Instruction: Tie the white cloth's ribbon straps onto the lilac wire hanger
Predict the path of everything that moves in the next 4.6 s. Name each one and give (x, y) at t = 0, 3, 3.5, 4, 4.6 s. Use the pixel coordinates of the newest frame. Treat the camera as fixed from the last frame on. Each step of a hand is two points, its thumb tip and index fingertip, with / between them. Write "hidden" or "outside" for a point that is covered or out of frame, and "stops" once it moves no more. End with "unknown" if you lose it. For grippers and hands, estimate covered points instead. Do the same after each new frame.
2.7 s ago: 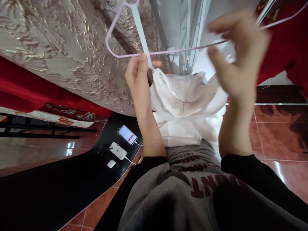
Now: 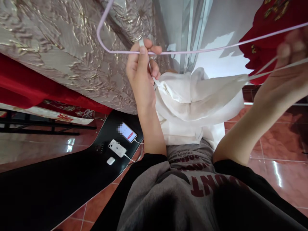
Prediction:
lilac wire hanger: (202, 51) (202, 54) (198, 55) (200, 56) (197, 56)
white garment with ribbon straps: (193, 106) (190, 107) (184, 106) (184, 105) (181, 107)
left hand: (143, 47)/(151, 48) (129, 46)/(141, 57) (142, 55)/(156, 65) outside (90, 56)/(83, 30)

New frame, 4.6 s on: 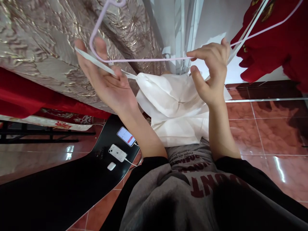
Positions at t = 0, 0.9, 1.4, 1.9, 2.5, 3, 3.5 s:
lilac wire hanger: (190, 58) (188, 54) (185, 57) (195, 53) (194, 57) (193, 56) (195, 55)
white garment with ribbon straps: (178, 108) (184, 109) (185, 108) (185, 108) (178, 108) stops
left hand: (85, 63)/(76, 38) (126, 49)/(140, 56) (124, 49)/(137, 57) (135, 52)/(145, 54) (96, 55)/(101, 45) unknown
right hand: (191, 69)/(184, 59) (223, 66)/(221, 59) unknown

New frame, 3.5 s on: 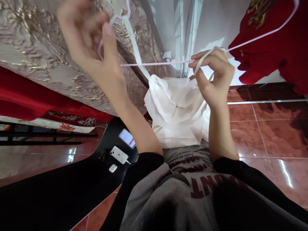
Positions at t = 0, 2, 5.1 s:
lilac wire hanger: (193, 61) (193, 54) (190, 59)
white garment with ribbon straps: (178, 110) (184, 109) (186, 111)
left hand: (98, 52)/(77, 45) (143, 56)/(150, 61) (150, 60)/(149, 66)
right hand: (189, 70)/(190, 72) (204, 54)/(195, 42) (220, 55)/(206, 44)

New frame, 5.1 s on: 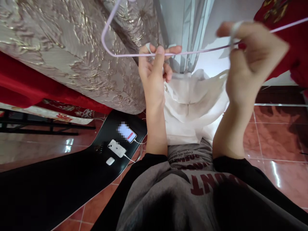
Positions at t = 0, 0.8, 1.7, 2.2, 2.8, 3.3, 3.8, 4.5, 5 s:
lilac wire hanger: (202, 51) (201, 55) (201, 51) (201, 54) (198, 52) (198, 55) (195, 55) (196, 52) (192, 56)
white garment with ribbon straps: (192, 108) (182, 107) (187, 108) (192, 103) (189, 107) (185, 108) (182, 107) (188, 107) (190, 106)
left hand: (158, 49)/(156, 55) (55, 1)/outside (134, 44)/(138, 45) (129, 40)/(133, 41) (138, 48)/(144, 48) (127, 36)/(158, 46) (118, 49)/(119, 38) (141, 44)/(156, 39) (143, 46)/(156, 43)
right hand: (237, 48)/(224, 33) (209, 58)/(203, 58) (229, 57)/(230, 40) unknown

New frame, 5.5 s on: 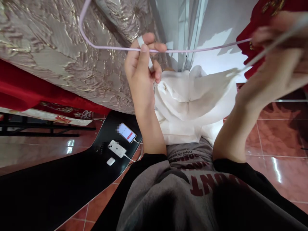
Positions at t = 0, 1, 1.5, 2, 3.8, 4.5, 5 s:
lilac wire hanger: (190, 51) (198, 53) (196, 54) (193, 52) (193, 44) (194, 50) (200, 48)
white garment with ribbon straps: (189, 106) (179, 105) (178, 104) (179, 105) (185, 105) (185, 106) (183, 104)
left hand: (143, 45)/(152, 42) (74, 31)/(73, 26) unknown
right hand: (292, 25)/(254, 27) (213, 57)/(201, 58) (207, 62)/(201, 59) (201, 64)/(197, 59) (215, 43)/(224, 11) (197, 65)/(191, 55) (193, 66)/(188, 63)

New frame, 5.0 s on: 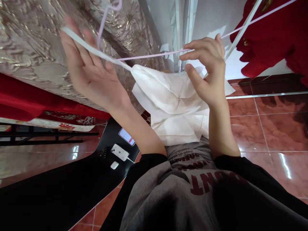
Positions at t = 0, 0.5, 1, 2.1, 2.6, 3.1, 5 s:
lilac wire hanger: (190, 49) (185, 49) (185, 43) (185, 46) (190, 46) (192, 42) (190, 49)
left hand: (39, 31)/(51, 21) (107, 57)/(114, 51) (105, 58)/(110, 52) (98, 57)/(110, 64) (104, 59)/(114, 62) (107, 59)/(118, 64) (94, 51)/(105, 52)
right hand: (186, 67)/(180, 64) (188, 66)/(183, 64) (219, 52)/(238, 23) unknown

